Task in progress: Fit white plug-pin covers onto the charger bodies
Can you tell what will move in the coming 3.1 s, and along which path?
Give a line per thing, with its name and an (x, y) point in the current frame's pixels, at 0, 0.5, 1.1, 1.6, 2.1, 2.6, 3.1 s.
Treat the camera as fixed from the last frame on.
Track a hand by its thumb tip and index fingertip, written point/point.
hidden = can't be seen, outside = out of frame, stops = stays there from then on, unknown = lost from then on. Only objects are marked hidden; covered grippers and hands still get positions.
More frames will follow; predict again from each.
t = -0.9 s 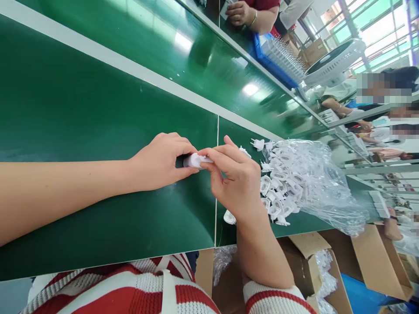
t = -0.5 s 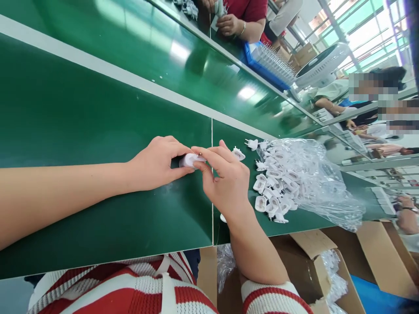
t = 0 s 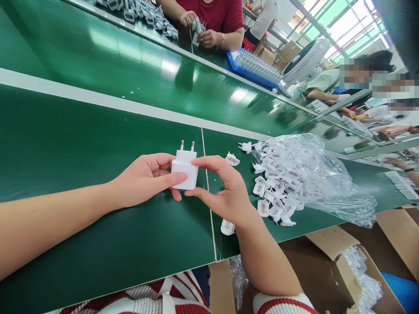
white charger with two-pin plug: (185, 171) (193, 169) (193, 166) (191, 176) (188, 178) stops
left hand: (190, 176)/(192, 171) (182, 157)/(201, 179) (186, 167)/(197, 157) (182, 192)/(187, 154) (181, 191)/(187, 162) (180, 196)/(187, 155) (179, 192)/(187, 154)
right hand: (186, 191)/(193, 163) (203, 181)/(197, 166) (196, 181)/(200, 154) (204, 177)/(193, 166) (199, 179)/(191, 168) (205, 178)/(194, 165) (205, 178)/(194, 165)

